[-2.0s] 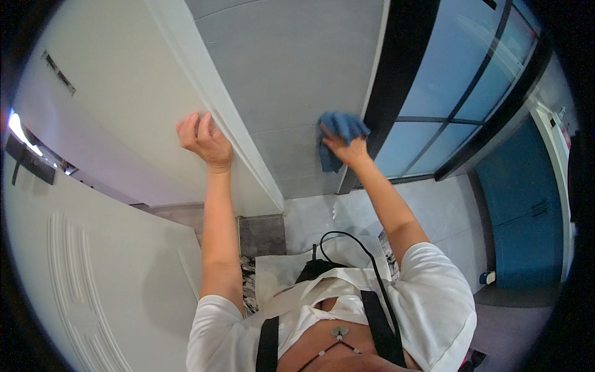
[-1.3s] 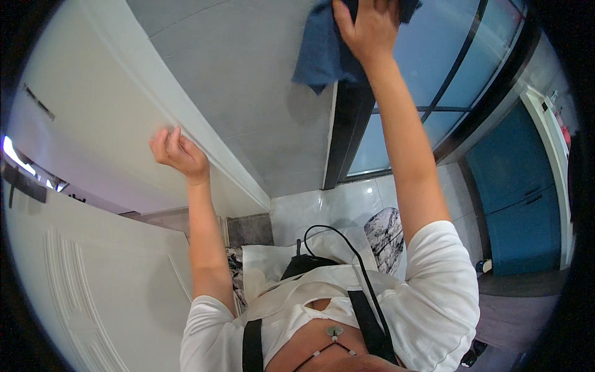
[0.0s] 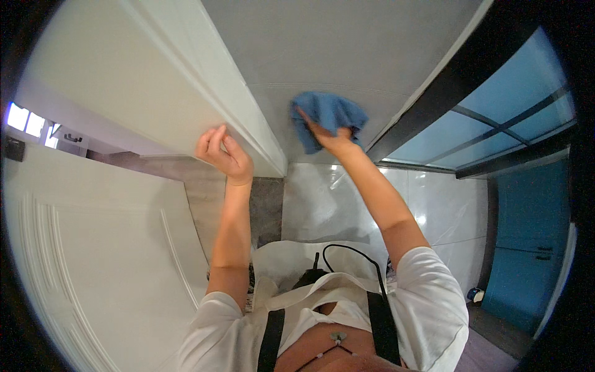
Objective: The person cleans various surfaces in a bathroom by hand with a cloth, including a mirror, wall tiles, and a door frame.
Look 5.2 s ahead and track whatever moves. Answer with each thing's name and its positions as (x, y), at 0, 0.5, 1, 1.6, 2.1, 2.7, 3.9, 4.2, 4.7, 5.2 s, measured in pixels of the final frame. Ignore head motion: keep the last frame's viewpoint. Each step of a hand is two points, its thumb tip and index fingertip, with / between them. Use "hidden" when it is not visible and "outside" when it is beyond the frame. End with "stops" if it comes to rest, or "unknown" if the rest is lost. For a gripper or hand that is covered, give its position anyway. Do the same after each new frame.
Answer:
blue cleaning cloth: (327, 115) (320, 146) (383, 126) (465, 52) (449, 62) hidden hidden hidden hidden hidden
left hand: (226, 136)/(220, 128) (234, 147)/(229, 139) (236, 139)/(231, 136) (207, 109)/(200, 108) (163, 49)/(167, 33) unknown
right hand: (310, 117)/(308, 105) (321, 156)/(322, 144) (371, 130)/(384, 110) (456, 40)/(506, 31) (429, 57)/(467, 39) unknown

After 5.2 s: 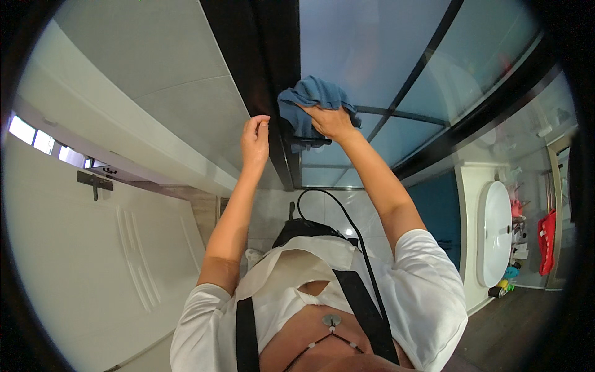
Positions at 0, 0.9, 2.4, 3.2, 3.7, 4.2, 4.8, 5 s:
blue cleaning cloth: (314, 102) (124, 121) hidden (91, 79) (40, 72) (118, 107) (162, 114) (164, 114)
left hand: (263, 121)/(267, 119) (116, 183)/(121, 176) (68, 116)/(67, 110) (51, 98)/(50, 92) (49, 102)/(52, 95) (67, 110)/(70, 105) (99, 112)/(104, 107) (102, 115)/(107, 111)
right hand: (313, 116)/(298, 105) (121, 110)/(109, 88) unknown

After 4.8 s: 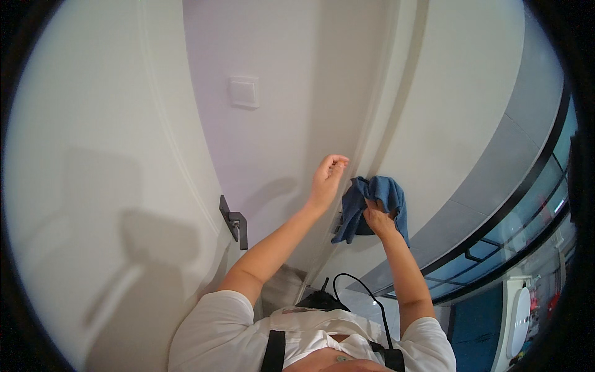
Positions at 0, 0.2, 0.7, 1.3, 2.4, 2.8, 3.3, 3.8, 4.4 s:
blue cleaning cloth: (372, 205) (369, 204) (331, 170) (296, 136) (338, 195) (405, 180) (380, 227) (419, 234) (429, 228)
left hand: (341, 161)/(346, 160) (329, 165)/(335, 164) (291, 164)/(297, 163) (237, 151)/(242, 150) (279, 172)/(285, 172) (319, 183)/(325, 185) (357, 181)/(362, 180) (372, 182)/(375, 177) (399, 216)/(406, 216)
right hand: (364, 214)/(363, 198) (359, 208)/(358, 194) (328, 171)/(318, 159) (294, 134)/(288, 116) (334, 197)/(344, 179) (394, 177)/(411, 163) (383, 228)/(394, 216) (413, 231)/(420, 220) (434, 228)/(449, 221)

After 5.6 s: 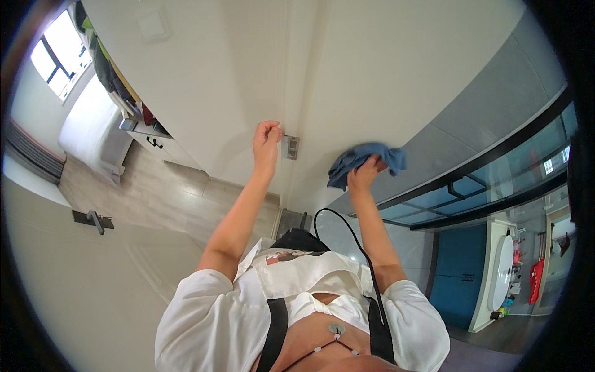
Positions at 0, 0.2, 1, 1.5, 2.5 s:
blue cleaning cloth: (364, 161) (336, 143) (187, 117) (132, 122) (92, 152)
left hand: (276, 128)/(278, 125) (273, 132)/(277, 131) (141, 169)/(145, 166) (121, 144)/(125, 144) (91, 183)/(94, 181)
right hand: (354, 163)/(371, 145) (320, 147)/(324, 135) (188, 122)/(171, 114) (138, 121)/(127, 119) (94, 147)/(89, 150)

